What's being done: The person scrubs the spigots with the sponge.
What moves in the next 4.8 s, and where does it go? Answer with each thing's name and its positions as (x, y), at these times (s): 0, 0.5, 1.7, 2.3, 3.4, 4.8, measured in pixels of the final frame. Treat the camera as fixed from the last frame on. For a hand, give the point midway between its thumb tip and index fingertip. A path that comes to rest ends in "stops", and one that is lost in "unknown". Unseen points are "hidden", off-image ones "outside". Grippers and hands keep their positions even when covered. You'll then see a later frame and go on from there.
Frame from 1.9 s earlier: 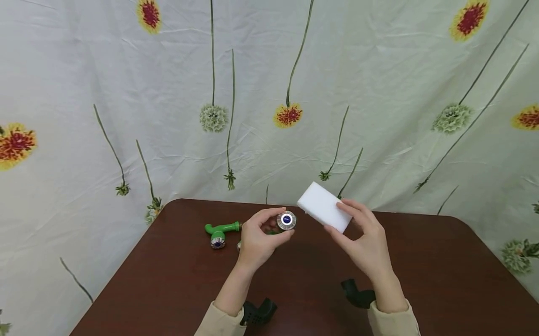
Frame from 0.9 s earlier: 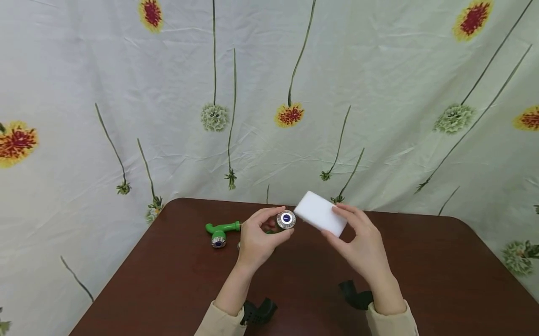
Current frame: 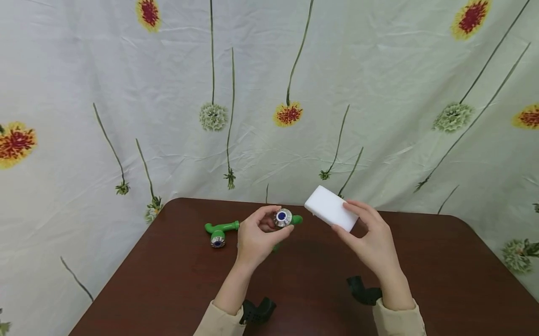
white rectangular sponge: (331, 209) (337, 208) (343, 207) (342, 208) stops
green spigot with chrome knob: (286, 220) (292, 221) (298, 247) (300, 256) stops
green spigot with chrome knob: (248, 242) (248, 242) (248, 242) (248, 242) (248, 242) (252, 230)
left hand: (277, 217) (274, 219) (276, 240) (278, 246) (241, 232) (234, 232)

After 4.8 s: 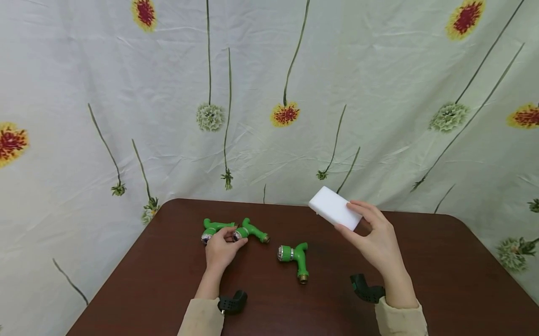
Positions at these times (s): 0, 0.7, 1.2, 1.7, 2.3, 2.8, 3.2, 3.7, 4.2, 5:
white rectangular sponge: (335, 209) (331, 209) (314, 214) (325, 208) (303, 219) (330, 204) (305, 219) (326, 209) (331, 215) (311, 214)
green spigot with chrome knob: (248, 231) (283, 220) (297, 225) (302, 223) (284, 228) (297, 218) (287, 219) (292, 214) (291, 213) (292, 220)
left hand: (231, 232) (261, 221) (275, 224) (278, 226) (277, 225) (274, 222) (271, 220) (269, 218) (268, 218) (273, 221)
right hand: (331, 217) (328, 217) (310, 223) (320, 219) (301, 231) (323, 216) (304, 231) (323, 220) (326, 223) (308, 223)

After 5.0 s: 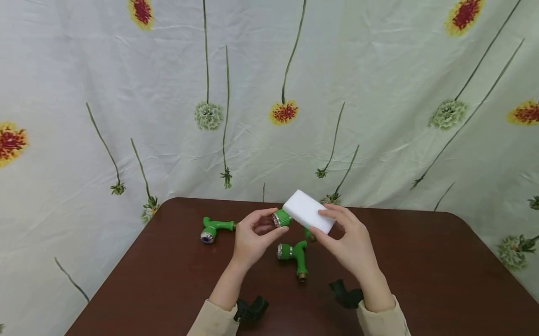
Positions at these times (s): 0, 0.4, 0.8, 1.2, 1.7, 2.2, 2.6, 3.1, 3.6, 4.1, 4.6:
white rectangular sponge: (309, 213) (316, 205) (321, 205) (335, 206) (323, 211) (317, 211) (314, 213) (320, 208) (324, 205) (327, 206) (328, 211)
green spigot with chrome knob: (290, 218) (293, 216) (296, 216) (294, 214) (293, 211) (290, 215) (288, 215) (287, 214) (286, 212) (283, 210) (281, 209)
right hand: (307, 221) (311, 216) (313, 216) (330, 212) (317, 217) (312, 219) (310, 222) (317, 218) (319, 216) (321, 216) (323, 218)

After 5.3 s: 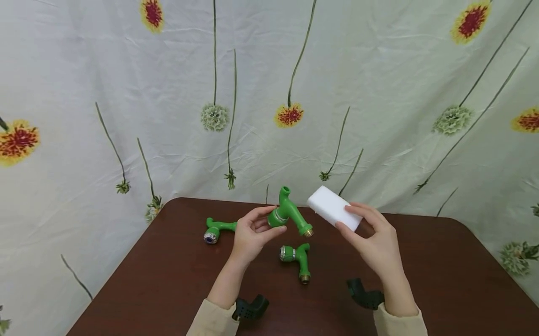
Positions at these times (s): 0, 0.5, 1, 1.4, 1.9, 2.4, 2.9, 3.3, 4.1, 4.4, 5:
white rectangular sponge: (334, 209) (332, 210) (324, 212) (318, 212) (313, 215) (314, 213) (313, 214) (318, 208) (324, 210) (311, 215) (319, 215)
green spigot with chrome knob: (286, 211) (288, 209) (289, 212) (293, 218) (293, 222) stops
right hand: (330, 217) (327, 220) (321, 222) (316, 222) (311, 225) (311, 223) (310, 223) (313, 219) (315, 220) (307, 224) (312, 223)

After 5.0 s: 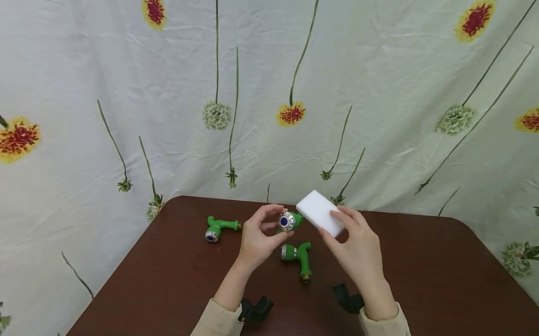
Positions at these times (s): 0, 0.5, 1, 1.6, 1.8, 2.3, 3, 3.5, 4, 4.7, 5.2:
white rectangular sponge: (321, 214) (324, 210) (324, 209) (318, 209) (300, 220) (308, 217) (306, 223) (307, 223) (310, 220) (318, 213) (317, 214)
green spigot with chrome knob: (291, 221) (290, 222) (286, 221) (286, 222) (278, 231) (283, 227) (284, 241) (289, 240) (288, 233) (289, 225) (287, 220)
right hand: (314, 222) (317, 221) (318, 220) (313, 221) (301, 230) (308, 227) (306, 232) (307, 232) (309, 229) (316, 224) (314, 224)

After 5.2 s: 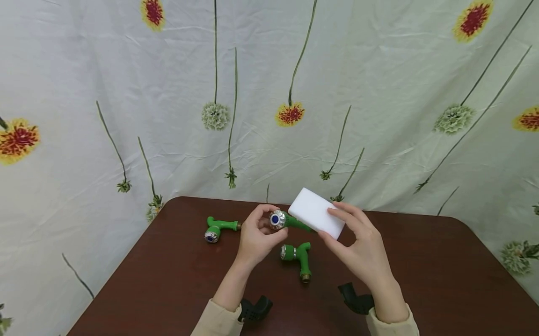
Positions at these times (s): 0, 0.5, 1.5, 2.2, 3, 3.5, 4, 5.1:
white rectangular sponge: (317, 214) (319, 211) (310, 214) (305, 214) (312, 214) (319, 211) (323, 209) (311, 218)

